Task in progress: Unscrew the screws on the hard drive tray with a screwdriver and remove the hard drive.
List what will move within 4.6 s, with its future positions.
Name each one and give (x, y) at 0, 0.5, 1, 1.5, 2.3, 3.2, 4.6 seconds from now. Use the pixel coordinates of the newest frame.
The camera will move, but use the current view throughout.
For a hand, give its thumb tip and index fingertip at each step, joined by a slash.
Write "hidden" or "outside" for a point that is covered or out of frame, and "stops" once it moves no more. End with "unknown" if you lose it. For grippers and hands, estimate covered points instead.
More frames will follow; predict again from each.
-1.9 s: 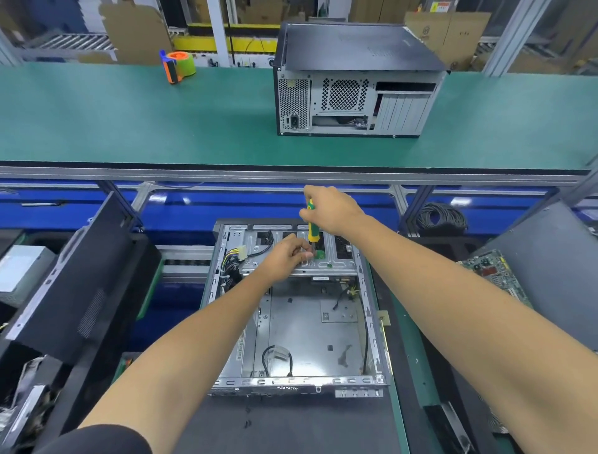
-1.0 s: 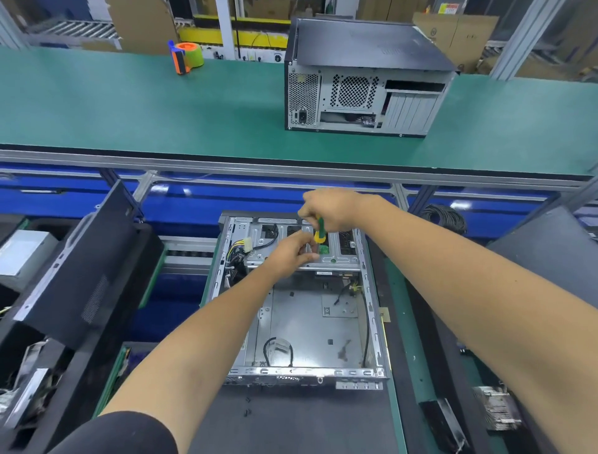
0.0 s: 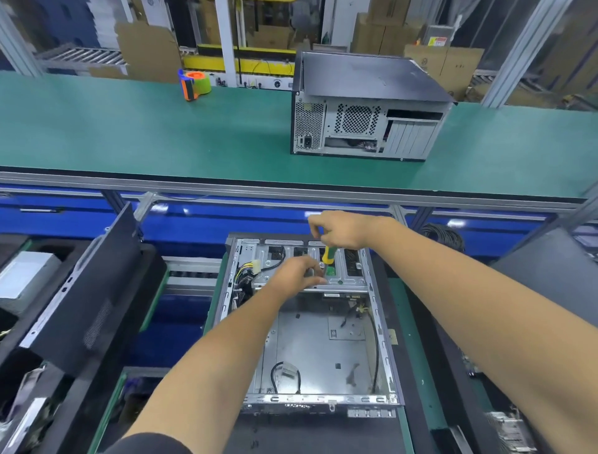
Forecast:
right hand: (325, 240)/(322, 238) (315, 226)/(329, 234) (321, 241)/(317, 237) (333, 247)/(327, 250) (321, 242)/(316, 236) (329, 238)/(321, 233) (319, 225)/(326, 226)

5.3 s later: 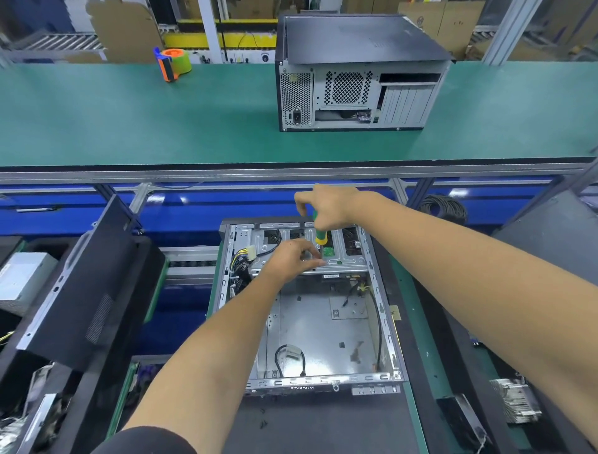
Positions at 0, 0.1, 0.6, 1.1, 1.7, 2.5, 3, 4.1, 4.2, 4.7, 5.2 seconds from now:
green and yellow screwdriver: (321, 237) (322, 237) (323, 238) (323, 240) (338, 229) (367, 217) stops
left hand: (327, 264)/(318, 260) (327, 264)/(318, 260) (325, 263)/(318, 259) (323, 261)/(316, 257) (316, 248)/(312, 253) (358, 239)/(356, 237) (358, 238)/(357, 238) stops
right hand: (319, 223)/(307, 214) (307, 217)/(309, 209) (313, 215)/(314, 214) (320, 230)/(311, 222) (342, 208)/(332, 211) (372, 195)/(366, 196) (367, 201)/(365, 198) (369, 201)/(361, 204) (369, 200)/(358, 206) (354, 200)/(361, 206) (366, 205)/(367, 205)

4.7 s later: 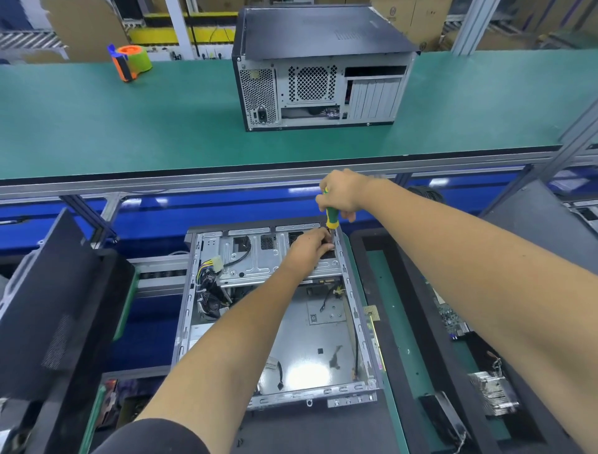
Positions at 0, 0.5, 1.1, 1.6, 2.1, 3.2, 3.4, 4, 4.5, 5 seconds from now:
right hand: (322, 203)/(329, 208) (335, 207)/(336, 207) (325, 215)/(322, 202) (341, 208)/(329, 205) (342, 207)/(336, 202) (343, 208)/(332, 205) (327, 197)/(338, 195) (338, 207)/(329, 200) (338, 212)/(328, 203) (326, 205)/(333, 200)

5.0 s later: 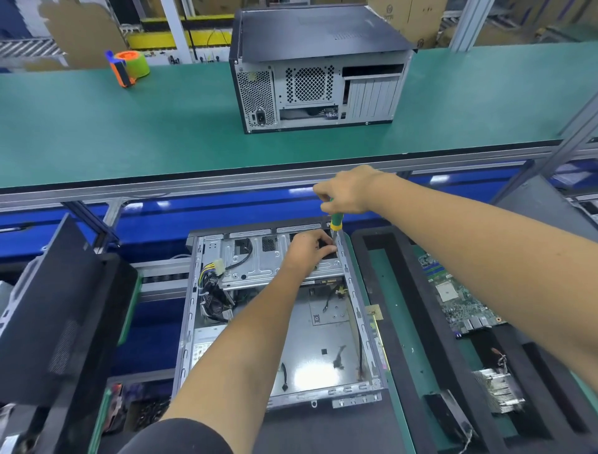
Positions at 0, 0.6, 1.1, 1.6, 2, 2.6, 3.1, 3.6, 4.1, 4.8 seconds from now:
green and yellow screwdriver: (336, 223) (334, 220) (331, 221) (335, 221) (338, 215) (339, 228) (337, 233) (340, 233) (334, 241) (339, 238)
left hand: (335, 247)/(329, 246) (334, 247)/(329, 244) (334, 247)/(328, 246) (333, 247)/(328, 247) (328, 235)/(322, 238) (307, 224)/(308, 236) (334, 249)/(335, 254) (336, 255)/(337, 256) (338, 258)/(332, 259) (337, 263)/(331, 261)
right hand: (326, 205)/(333, 201) (339, 206)/(322, 202) (330, 211)/(326, 206) (341, 207)/(329, 207) (343, 198)/(330, 200) (348, 209)/(337, 209) (346, 214)/(336, 212) (336, 219)/(340, 212) (338, 232)/(328, 232) (335, 215)/(333, 216)

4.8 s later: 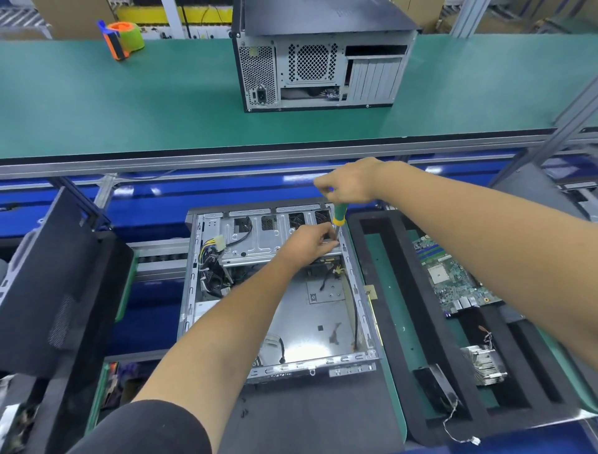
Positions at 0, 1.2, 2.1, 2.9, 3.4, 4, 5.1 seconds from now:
green and yellow screwdriver: (339, 216) (342, 217) (345, 217) (340, 217) (343, 219) (340, 217) (355, 211)
right hand: (337, 193)/(334, 194) (343, 208)/(337, 198) (338, 194)/(340, 192) (354, 203)/(337, 201) (339, 204)/(343, 199) (352, 204)/(337, 207) (366, 202)/(359, 195)

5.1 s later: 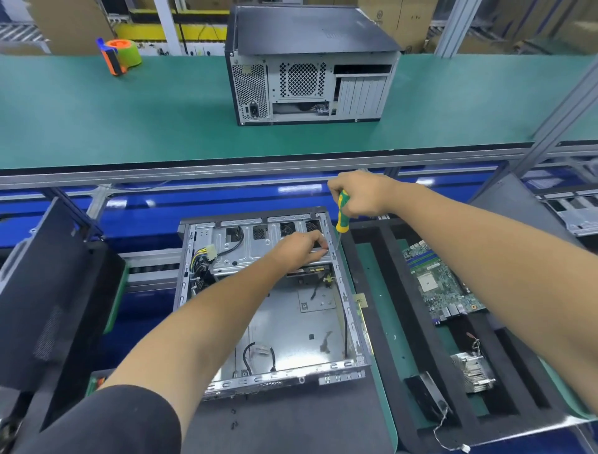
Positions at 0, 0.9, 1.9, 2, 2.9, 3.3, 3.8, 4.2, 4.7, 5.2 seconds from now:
green and yellow screwdriver: (343, 220) (343, 235) (333, 241) (334, 242) (319, 280) (312, 307) (307, 308) (307, 308) (307, 308) (315, 294)
left hand: (325, 250)/(321, 246) (321, 243)/(318, 236) (305, 227)/(302, 236) (299, 230)/(299, 233) (282, 269)/(296, 269) (253, 347)/(265, 349) (209, 412)/(215, 401) (213, 421)/(210, 406) (218, 428)/(217, 404) (212, 414)/(216, 401)
right hand: (353, 211)/(347, 205) (353, 236)/(359, 242) (344, 247)/(348, 249) (345, 248)/(348, 248) (330, 296)/(332, 289) (326, 319)/(330, 317) (321, 317)/(325, 314) (320, 317)/(324, 316) (321, 316)/(325, 314) (332, 310)/(327, 303)

